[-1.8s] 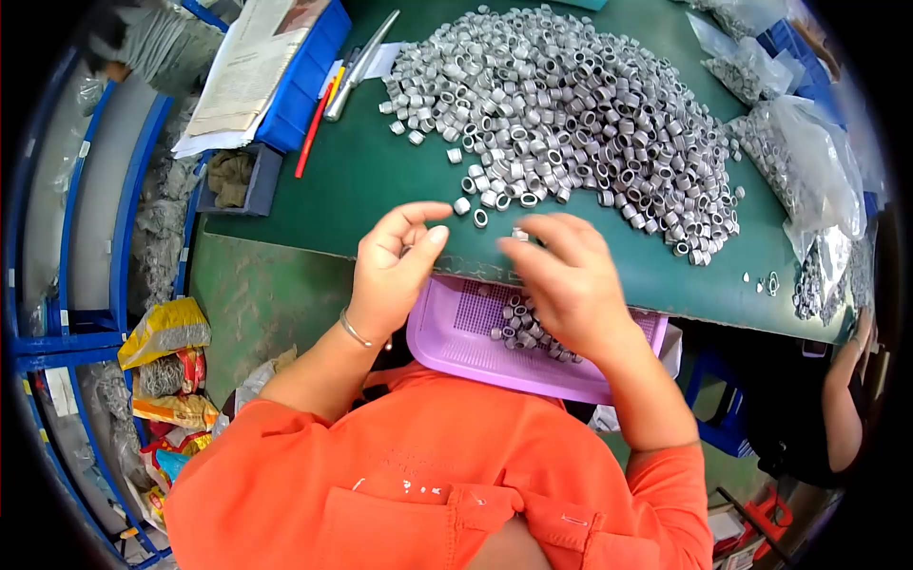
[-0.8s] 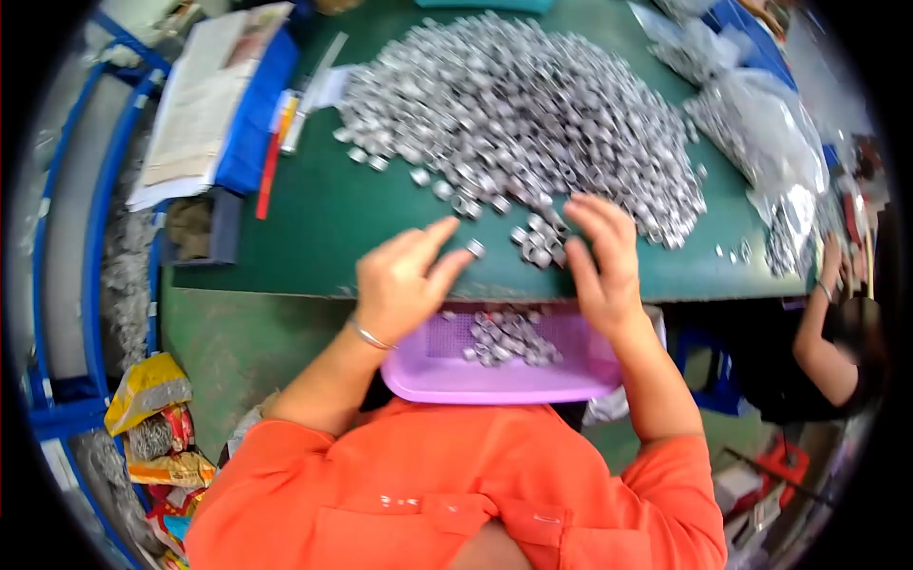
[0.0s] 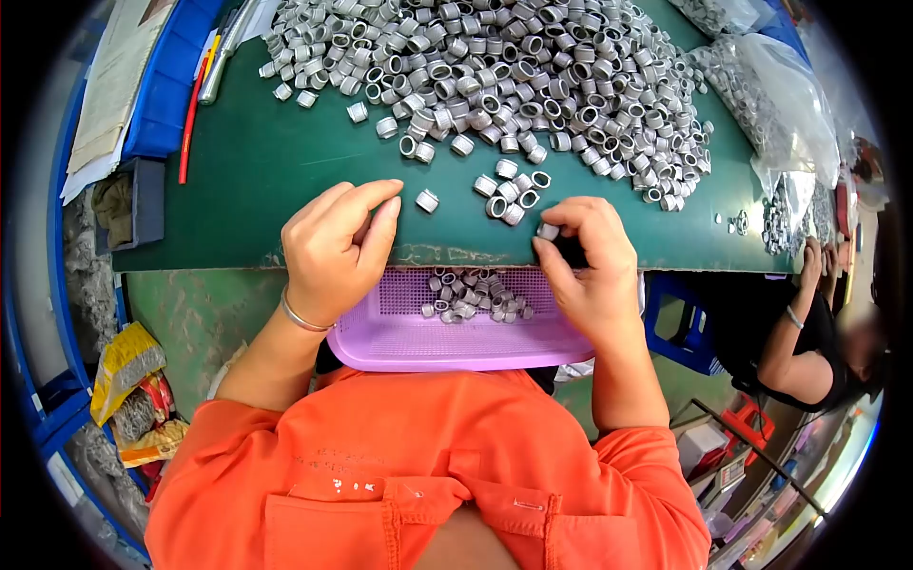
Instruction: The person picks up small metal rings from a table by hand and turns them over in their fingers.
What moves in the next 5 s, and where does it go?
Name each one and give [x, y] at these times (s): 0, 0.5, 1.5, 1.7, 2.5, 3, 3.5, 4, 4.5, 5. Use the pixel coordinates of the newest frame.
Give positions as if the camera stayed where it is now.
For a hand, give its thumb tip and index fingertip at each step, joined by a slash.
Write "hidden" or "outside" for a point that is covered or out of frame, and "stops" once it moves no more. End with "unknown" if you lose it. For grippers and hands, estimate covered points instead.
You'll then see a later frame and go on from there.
small metal ring: [548, 231] [532, 247] [501, 311] [499, 312] [485, 320] [484, 304] [481, 288] hidden hidden hidden
small metal ring: [514, 214] [514, 214] [514, 214] [514, 214] [514, 214] [522, 249] hidden hidden hidden hidden
small metal ring: [496, 207] [496, 207] [496, 207] [496, 207] [496, 207] [496, 207] [496, 207] [506, 253] hidden hidden
small metal ring: [508, 191] [508, 191] [508, 191] [508, 191] [508, 191] [508, 191] [508, 191] [508, 191] [508, 191] [511, 242]
left hand: [387, 198]/[392, 180] [386, 201]/[390, 183] [486, 328]/[487, 314] [485, 331]/[484, 315] [468, 329]/[467, 313] [471, 293]/[473, 276] [465, 293]/[471, 276] [455, 281]/[459, 267] [411, 241]/[410, 222] [433, 226]/[424, 193]
right hand: [547, 245]/[548, 208] [538, 258]/[534, 228] [518, 315]/[504, 298] [515, 318]/[502, 297] [508, 329]/[500, 338] [519, 266]/[528, 239] [522, 283]/[514, 290] [511, 266]/[509, 233] [521, 231]/[506, 216] [505, 260]/[534, 211]

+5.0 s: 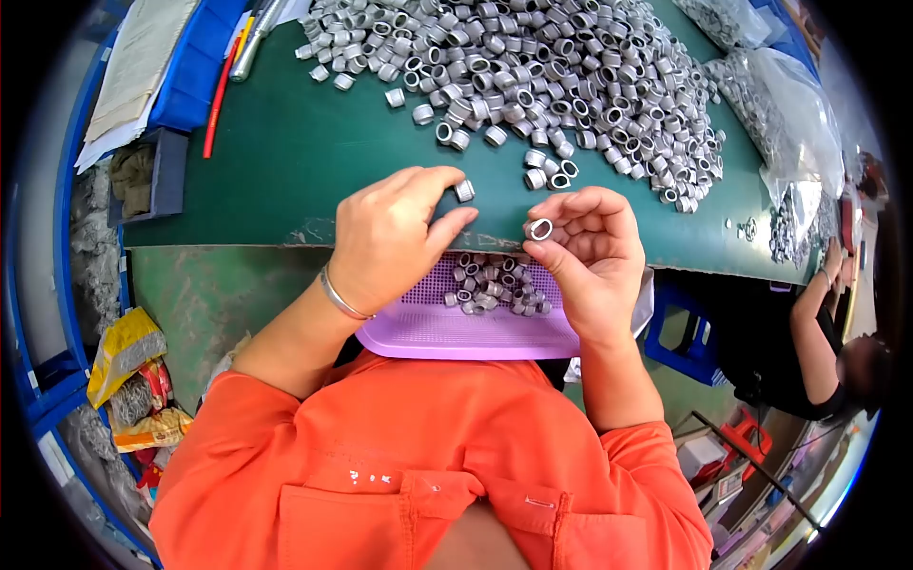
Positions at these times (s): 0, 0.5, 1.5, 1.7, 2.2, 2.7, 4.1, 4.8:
small metal ring: [539, 229] [556, 248] hidden hidden hidden hidden hidden hidden
small metal ring: [535, 178] [535, 178] [535, 178] [535, 178] [535, 178] [562, 226] hidden hidden
small metal ring: [464, 190] [465, 193] [475, 197] [473, 198] [474, 197] [474, 198] [483, 208] hidden
left hand: [464, 210]/[459, 177] [459, 207]/[457, 181] [468, 208]/[469, 188] [465, 209]/[466, 189] [464, 208]/[465, 188] [465, 211]/[462, 192] [460, 213]/[462, 196] [435, 153]/[404, 102]
right hand: [536, 244]/[565, 199] [566, 264]/[563, 238] [573, 196]/[572, 176] [561, 200]/[572, 173] [568, 217]/[550, 210] [563, 232]/[562, 208] [484, 220]/[486, 189] [564, 161]/[554, 128]

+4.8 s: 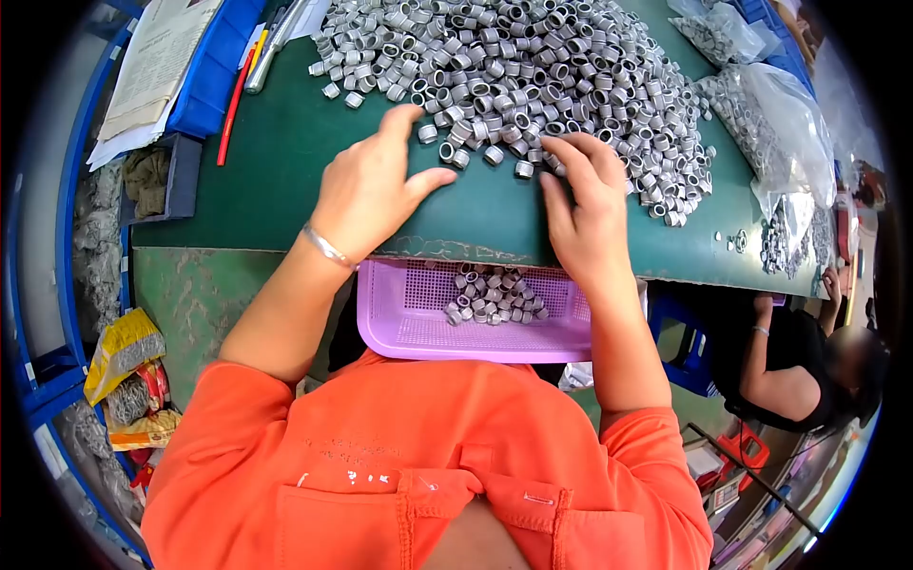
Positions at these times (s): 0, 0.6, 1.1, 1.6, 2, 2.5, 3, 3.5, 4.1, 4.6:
small metal ring: hidden [548, 211] [563, 235] hidden hidden hidden hidden hidden hidden hidden
small metal ring: hidden [538, 197] [538, 197] [536, 198] [562, 226] hidden hidden hidden hidden hidden
small metal ring: hidden [525, 213] [525, 213] [525, 213] [525, 213] [522, 217] [536, 260] hidden hidden hidden
small metal ring: hidden [508, 205] [508, 205] [508, 205] [508, 205] [508, 205] [508, 205] [543, 203] hidden hidden
small metal ring: hidden hidden [517, 188] [517, 188] [517, 188] [517, 188] [517, 188] [517, 188] [533, 200] [549, 212]
left hand: [438, 170]/[411, 121] [478, 210]/[476, 175] [472, 206]/[474, 181] [473, 208]/[473, 186] [470, 209]/[472, 189] [471, 207]/[474, 184] [472, 207]/[474, 187] [474, 205]/[477, 191] stops
right hand: [557, 179]/[548, 149] [546, 224]/[559, 195] [571, 249]/[567, 215] [550, 207]/[549, 182] [572, 232]/[578, 191] [519, 227]/[530, 210] [542, 265]/[539, 246] [543, 209]/[544, 180] [522, 190]/[515, 167] [553, 209]/[564, 170]

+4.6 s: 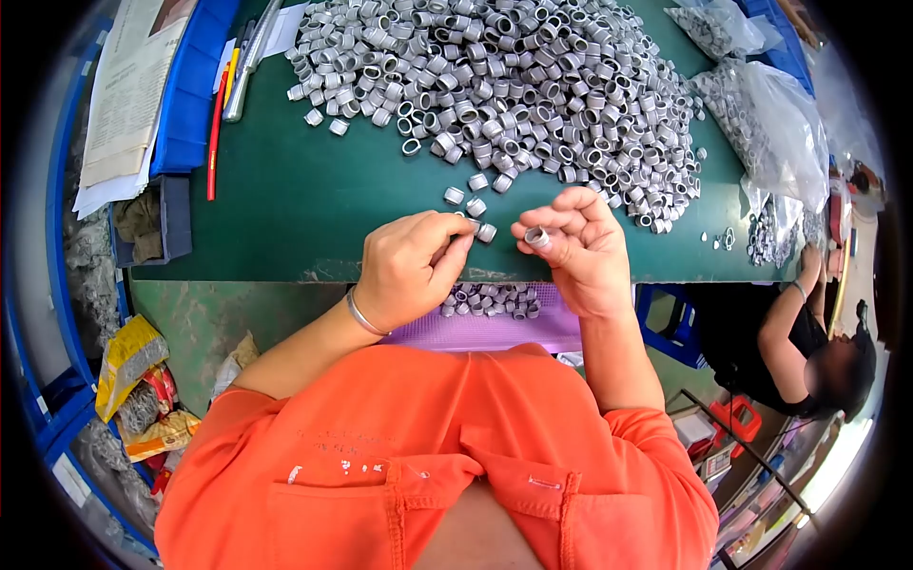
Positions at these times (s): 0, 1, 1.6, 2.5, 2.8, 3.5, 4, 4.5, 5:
small metal ring: [486, 232] [486, 232] [486, 232] [495, 255] hidden hidden hidden hidden hidden
small metal ring: [472, 225] [473, 227] [459, 225] [458, 222] [458, 222] [459, 230] [459, 224] [457, 225] [499, 246]
small metal ring: [475, 207] [475, 207] [475, 207] [475, 207] [475, 207] [493, 283] [480, 282] hidden hidden
small metal ring: [478, 181] [478, 181] [478, 181] [478, 181] [478, 181] [478, 181] [494, 223] hidden hidden
left hand: [464, 235]/[467, 228] [459, 233]/[461, 225] [448, 230]/[449, 224] [435, 223]/[430, 213] [432, 230]/[430, 215] [454, 235]/[454, 212] [437, 231]/[439, 214] [425, 230]/[426, 214] [421, 226]/[420, 213]
right hand: [542, 240]/[554, 200] [552, 234]/[535, 223] [487, 247]/[491, 225] [492, 271]/[489, 235] [510, 272]/[489, 266] [520, 277]/[501, 266] [502, 235]/[506, 191] [486, 245]/[477, 235] [504, 255]/[501, 234]

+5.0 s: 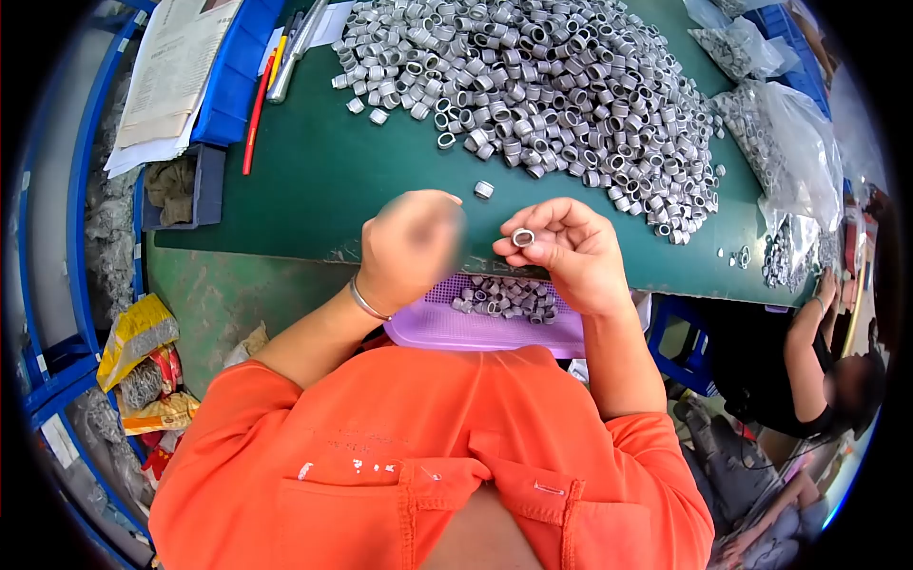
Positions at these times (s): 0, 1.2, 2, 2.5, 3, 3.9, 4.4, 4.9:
small metal ring: hidden hidden [527, 249] [527, 249] [527, 249] [524, 254] [558, 308] [541, 309]
left hand: [451, 214]/[451, 200] [452, 215]/[454, 203] [491, 241]/[494, 206] [488, 235]/[493, 202] [482, 226]/[481, 201] [475, 221]/[475, 199] stops
right hand: [528, 246]/[526, 225] [514, 186]/[505, 143] [580, 459]/[572, 459] [569, 458]/[563, 456] [579, 242]/[590, 213] [523, 264]/[528, 242] [570, 307]/[564, 298] [520, 310]/[511, 298]

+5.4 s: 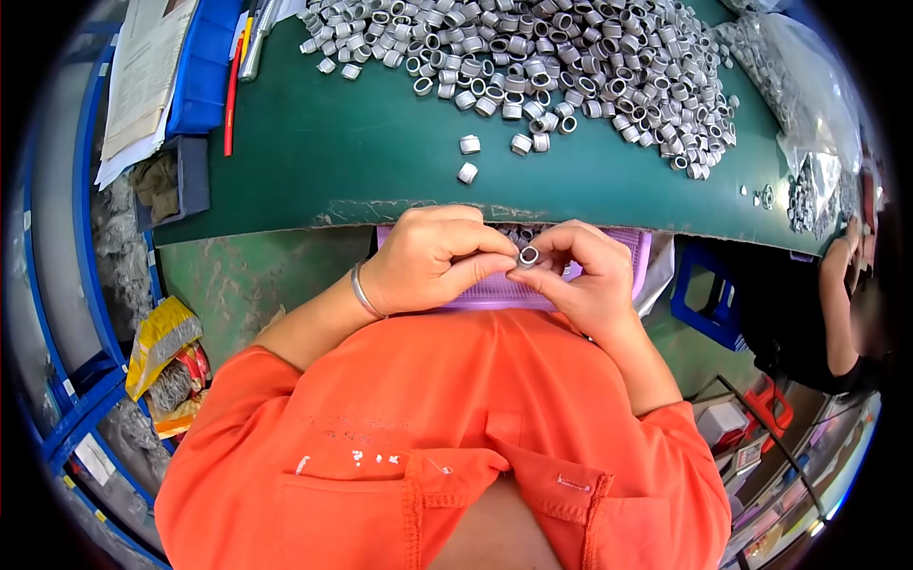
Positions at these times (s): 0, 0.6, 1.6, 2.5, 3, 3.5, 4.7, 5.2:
small metal ring: [541, 141] [540, 142] [559, 179] hidden hidden hidden hidden hidden
small metal ring: hidden hidden [542, 127] [558, 175] hidden hidden hidden hidden
small metal ring: [469, 144] [469, 144] [469, 144] [469, 144] [469, 144] [469, 144] [469, 144] [514, 179]
left hand: [501, 261]/[507, 249] [472, 200]/[470, 194] [471, 190]/[468, 185] [469, 190]/[468, 183] [462, 189]/[462, 180] [405, 160]/[409, 155] [418, 165]/[420, 159] [419, 166]/[420, 160]
right hand: [513, 272]/[535, 249] [548, 181]/[547, 161] [558, 194]/[568, 160] [561, 184]/[562, 170] [521, 161]/[519, 136] [514, 203]/[502, 188] [495, 180]/[489, 158] [511, 192]/[522, 152]

